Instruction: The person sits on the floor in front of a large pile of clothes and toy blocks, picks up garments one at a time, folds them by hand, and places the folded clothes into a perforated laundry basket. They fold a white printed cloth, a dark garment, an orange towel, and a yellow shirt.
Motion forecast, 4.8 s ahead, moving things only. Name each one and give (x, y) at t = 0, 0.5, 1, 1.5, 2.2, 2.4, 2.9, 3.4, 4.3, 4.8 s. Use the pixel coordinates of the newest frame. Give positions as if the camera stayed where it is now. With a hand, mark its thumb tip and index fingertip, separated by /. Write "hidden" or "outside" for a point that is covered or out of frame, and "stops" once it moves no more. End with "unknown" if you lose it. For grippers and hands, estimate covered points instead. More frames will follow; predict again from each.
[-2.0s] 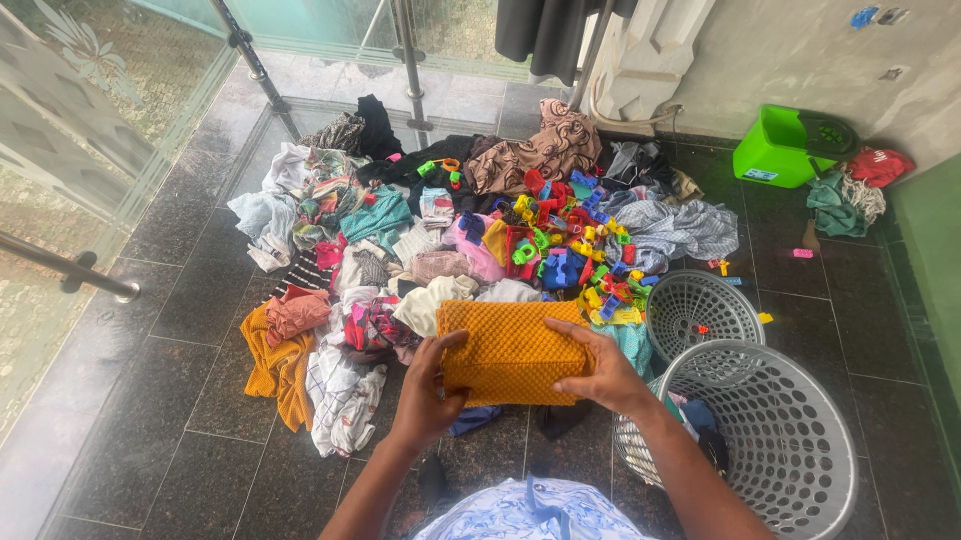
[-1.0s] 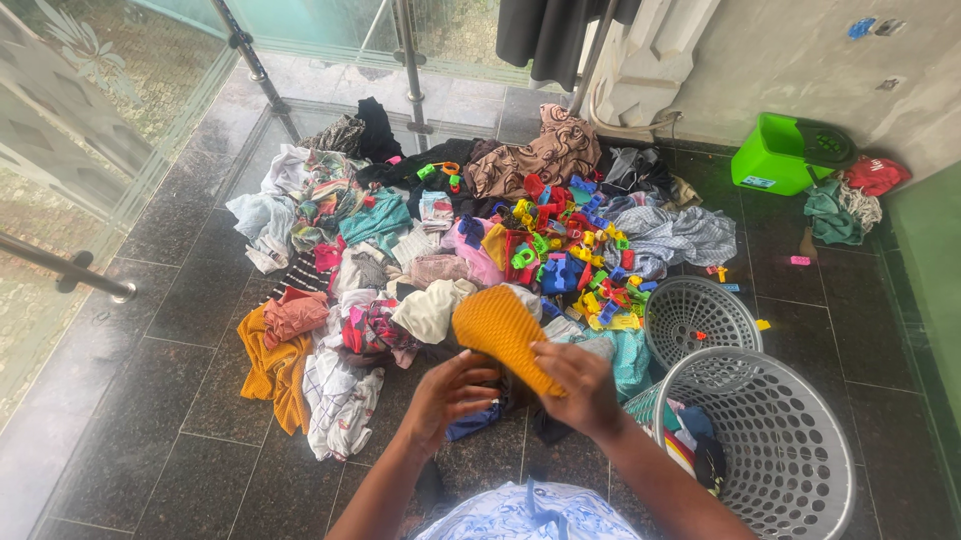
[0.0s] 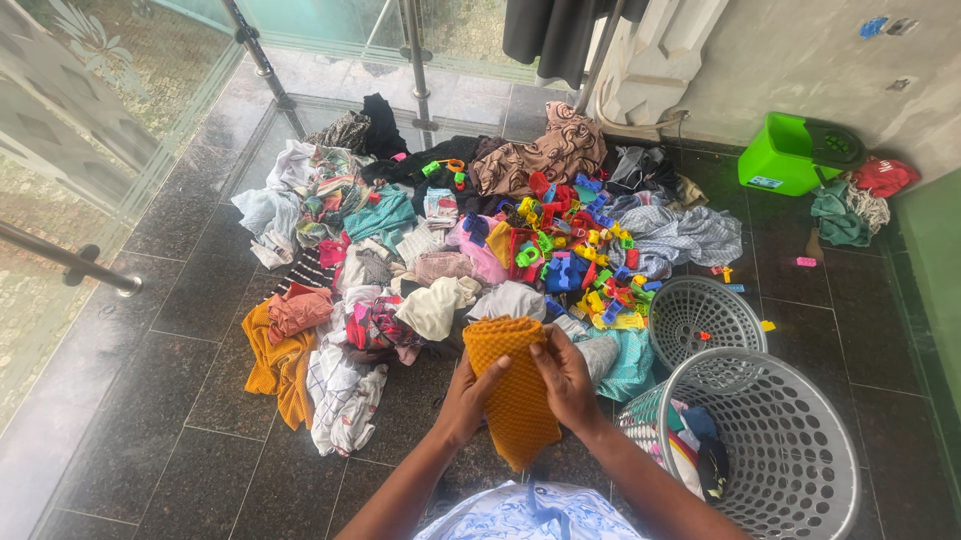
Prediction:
orange waffle-textured towel: (512, 387) (517, 386) (517, 390) (519, 394) (526, 420) (537, 434) (649, 510) (704, 528) (753, 498) (719, 472)
left hand: (499, 362)/(503, 338) (486, 365)/(509, 339) (519, 373)/(518, 348) (512, 373)/(511, 329) (509, 373)/(503, 368) (521, 372)/(516, 375) (624, 441)/(611, 444) (654, 453)/(642, 437) (703, 482)/(707, 461) (676, 452)/(686, 437)
right hand: (535, 348)/(524, 343) (539, 356)/(525, 353) (528, 359)/(525, 332) (521, 433)/(512, 402) (545, 441)/(543, 414) (565, 451)/(563, 432) (707, 524)/(705, 507) outside/(768, 533) (778, 527)/(777, 499) (733, 493)/(737, 475)

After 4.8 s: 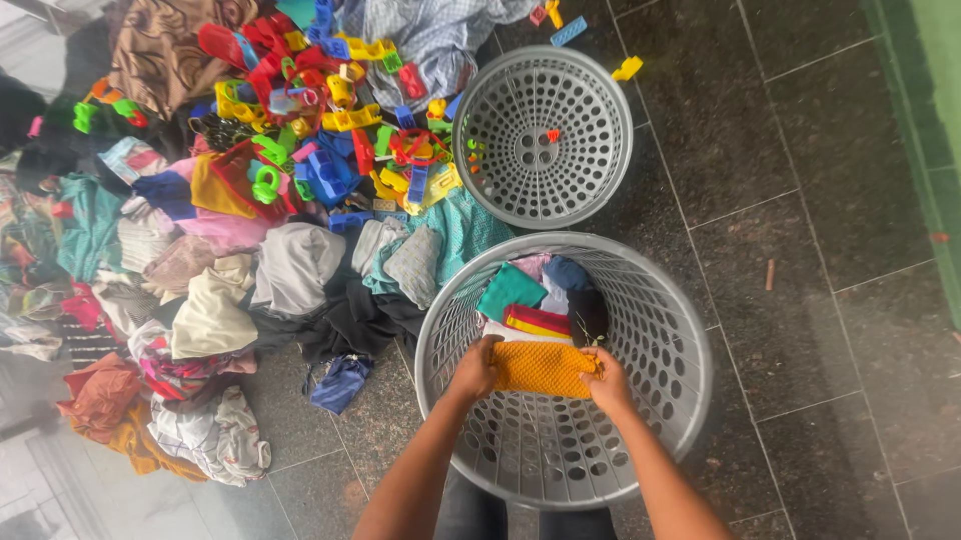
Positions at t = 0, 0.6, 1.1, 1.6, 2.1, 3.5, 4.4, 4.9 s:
orange waffle-textured towel: (544, 369) (529, 317) (520, 303) (508, 279) stops
yellow buttoned shirt: (216, 185) (216, 185) (216, 185) (216, 185) (216, 185) (216, 185) (216, 185) (201, 165)
left hand: (490, 367)/(499, 337) (489, 315)/(498, 294) (489, 326)/(496, 300) (523, 346)/(531, 320) (429, 516)/(440, 494) outside outside (73, 306)/(77, 294)
right hand: (576, 371)/(575, 345) (555, 334)/(556, 313) (548, 321)/(550, 295) (535, 340)/(549, 307) (529, 449)/(529, 420) (129, 504)/(137, 493) (160, 254)/(164, 246) (210, 203)/(215, 195)

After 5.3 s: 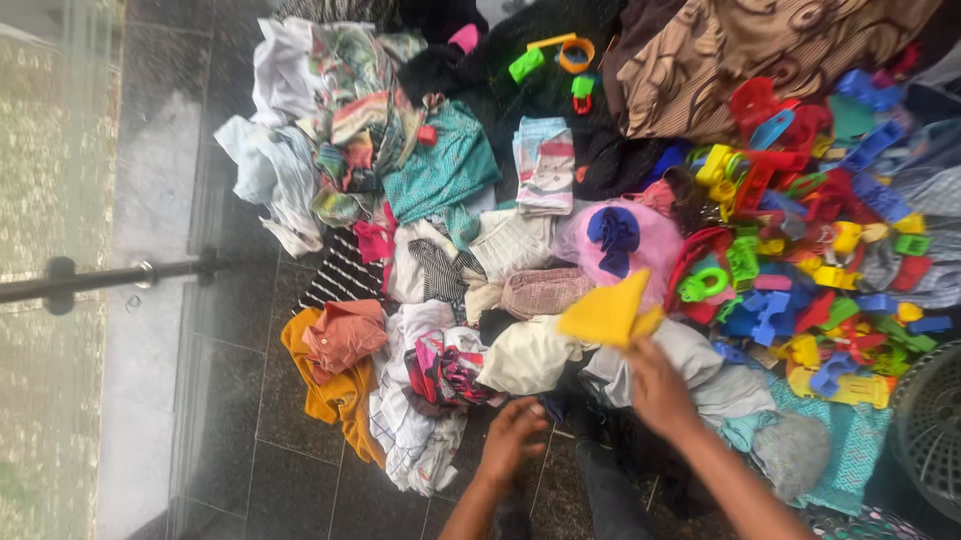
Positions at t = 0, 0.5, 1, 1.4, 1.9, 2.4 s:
yellow buttoned shirt: (610, 312) outside outside outside outside outside
left hand: (534, 415)/(537, 402) outside/(531, 539) outside outside unknown
right hand: (637, 380)/(618, 355) outside outside outside unknown

